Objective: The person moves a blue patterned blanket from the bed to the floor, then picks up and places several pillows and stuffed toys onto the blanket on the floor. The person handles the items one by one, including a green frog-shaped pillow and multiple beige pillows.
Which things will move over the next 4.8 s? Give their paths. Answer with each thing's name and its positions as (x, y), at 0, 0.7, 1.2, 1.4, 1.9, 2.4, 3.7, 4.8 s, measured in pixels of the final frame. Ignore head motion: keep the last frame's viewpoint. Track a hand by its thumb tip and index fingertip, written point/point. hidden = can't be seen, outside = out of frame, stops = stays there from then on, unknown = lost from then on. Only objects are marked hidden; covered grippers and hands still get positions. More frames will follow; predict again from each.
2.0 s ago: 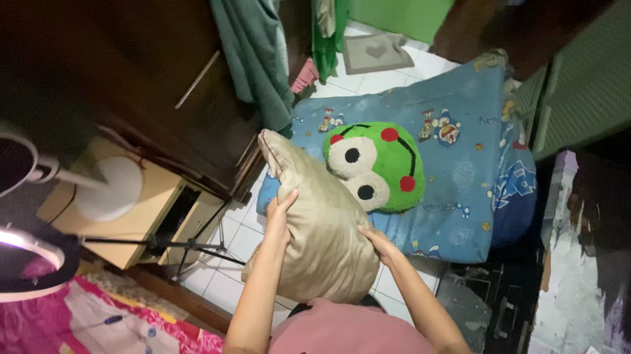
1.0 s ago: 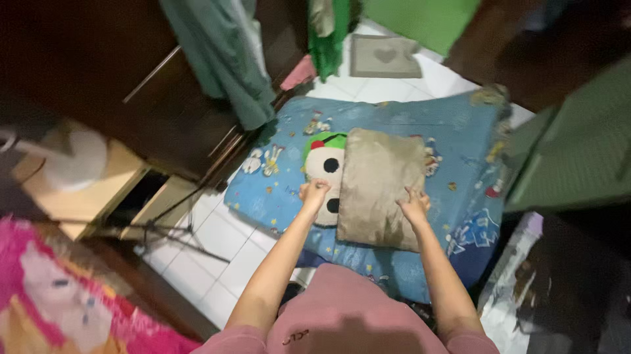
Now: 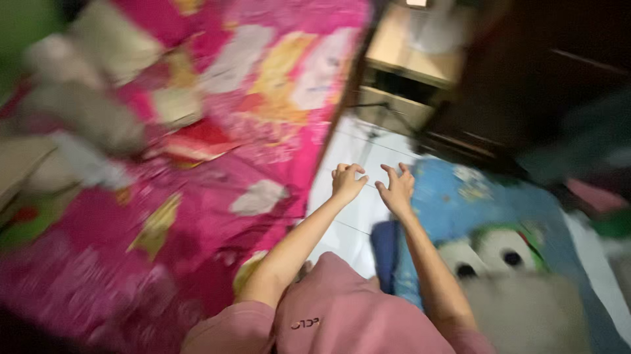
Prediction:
grey-brown bolster: (84, 116) (84, 116) (84, 116) (84, 116) (84, 116) (74, 130) (174, 169) (183, 217)
left hand: (367, 180)/(362, 173) (198, 178)/(193, 178) (150, 156)/(145, 155) (128, 158)/(120, 156) (93, 156)/(90, 156) (77, 156)/(71, 155) (194, 168)/(188, 165) (174, 198)/(158, 193)
right hand: (376, 184)/(383, 166) (215, 177)/(206, 159) (181, 155)/(170, 143) (162, 154)/(150, 143) (114, 145)/(106, 137) (95, 139)/(108, 126) (152, 149)/(157, 136) (200, 181)/(206, 162)

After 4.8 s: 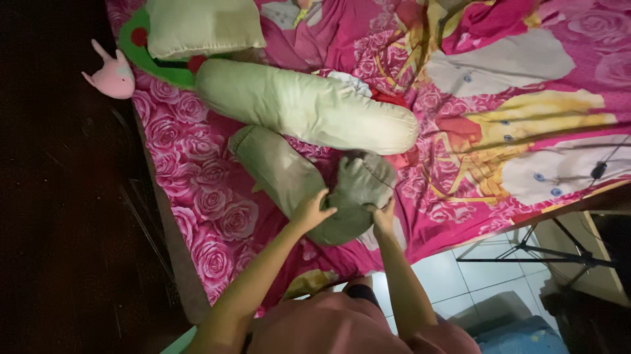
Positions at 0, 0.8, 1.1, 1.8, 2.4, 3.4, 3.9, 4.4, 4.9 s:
grey-brown bolster: (315, 195) (325, 208) (315, 217) (305, 237) (303, 259) (302, 266) (345, 308) outside outside
left hand: (336, 210)/(326, 187) (329, 215)/(332, 207) (323, 212)/(322, 210) (318, 224)/(318, 226) (321, 236)/(314, 238) (355, 273)/(348, 247) (408, 325)/(405, 318) outside outside
right hand: (364, 206)/(384, 187) (389, 242)/(385, 219) (362, 261)/(368, 220) (331, 272)/(320, 260) (342, 299)/(338, 280) (378, 277)/(393, 296) (375, 344)/(442, 341) outside outside

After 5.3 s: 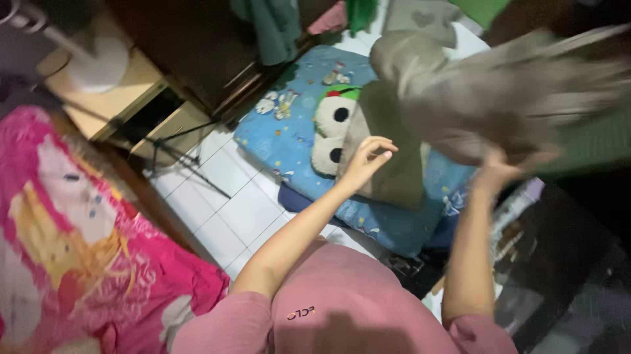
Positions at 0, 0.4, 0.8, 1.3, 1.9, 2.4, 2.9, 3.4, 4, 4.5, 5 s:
grey-brown bolster: (473, 98) (411, 136) (416, 117) (427, 130) (412, 150) stops
left hand: (388, 156)/(392, 152) (376, 171)/(378, 168) (386, 166)/(388, 164) (386, 166)/(385, 165) (328, 156)/(325, 156) (213, 232)/(213, 232) outside outside outside outside outside
right hand: (479, 136)/(532, 141) (396, 172)/(419, 162) (404, 147)/(411, 141) (445, 176)/(450, 167) (330, 154)/(328, 146) (215, 231)/(205, 225) outside outside outside outside outside

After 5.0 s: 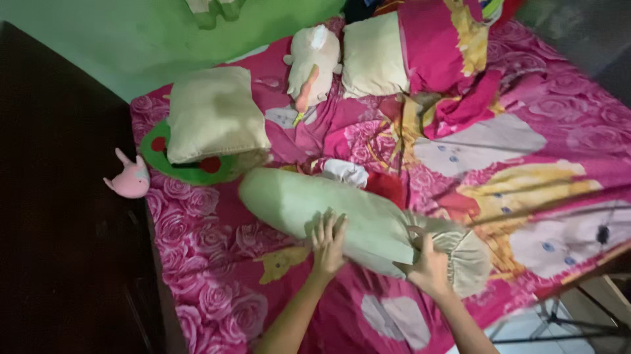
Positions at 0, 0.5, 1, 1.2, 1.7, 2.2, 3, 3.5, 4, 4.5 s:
cream bolster: (360, 226) (430, 273) (493, 329) (512, 347) outside hidden outside outside outside outside
left hand: (345, 252)/(342, 217) (380, 276)/(365, 262) outside/(432, 344) outside outside unknown
right hand: (395, 262)/(414, 229) (503, 349)/outside outside outside outside unknown

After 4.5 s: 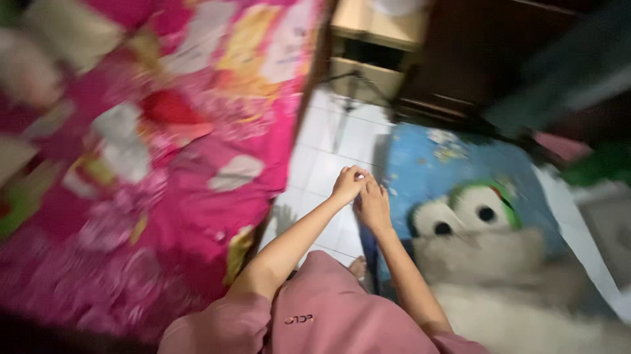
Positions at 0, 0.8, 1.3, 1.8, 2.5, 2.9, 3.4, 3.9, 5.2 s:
cream rectangular pillow: (74, 29) (74, 29) (74, 29) (74, 29) (74, 29) (74, 29) (74, 29) (74, 29) (85, 43)
left hand: (369, 177)/(364, 176) (206, 186)/(203, 185) (189, 171)/(187, 169) (130, 143)/(126, 140) (60, 114)/(53, 106) (22, 115)/(11, 108) outside (12, 47)/outside (22, 39)/(24, 48)
right hand: (357, 203)/(361, 181) (211, 204)/(195, 183) (189, 187)/(170, 166) (133, 155)/(113, 135) (58, 126)/(41, 103) (16, 119)/outside (11, 60)/outside (31, 47)/(5, 30) (45, 42)/(40, 23)

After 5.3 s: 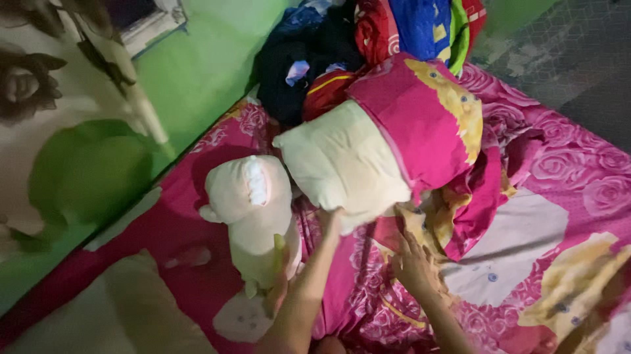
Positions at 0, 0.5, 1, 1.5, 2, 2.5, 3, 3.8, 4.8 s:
cream rectangular pillow: (345, 165) (315, 223) (272, 250) (275, 266) (261, 267) (272, 260) (278, 262) (292, 252) (414, 297)
pink cartoon pillowcase: (419, 118) (381, 228) (358, 268) (359, 288) (360, 340) (406, 306) (386, 314) (349, 300) (349, 300)
beige square pillow: (113, 315) (113, 315) (113, 315) (113, 315) (113, 315) (113, 315) (113, 315) (131, 316) (305, 245)
left hand: (342, 208)/(330, 202) (316, 284)/(303, 246) (222, 348)/(217, 293) (229, 331)/(193, 309) (261, 337)/(267, 328) (214, 307)/(210, 297) (219, 309)/(216, 297) outside (343, 325)/(342, 317)
right hand: (394, 256)/(402, 231) (354, 308)/(370, 285) (341, 346)/(368, 307) (352, 352)/(351, 345) outside (453, 330)/(459, 329) (441, 309)/(450, 296) (325, 311)/(335, 308) outside

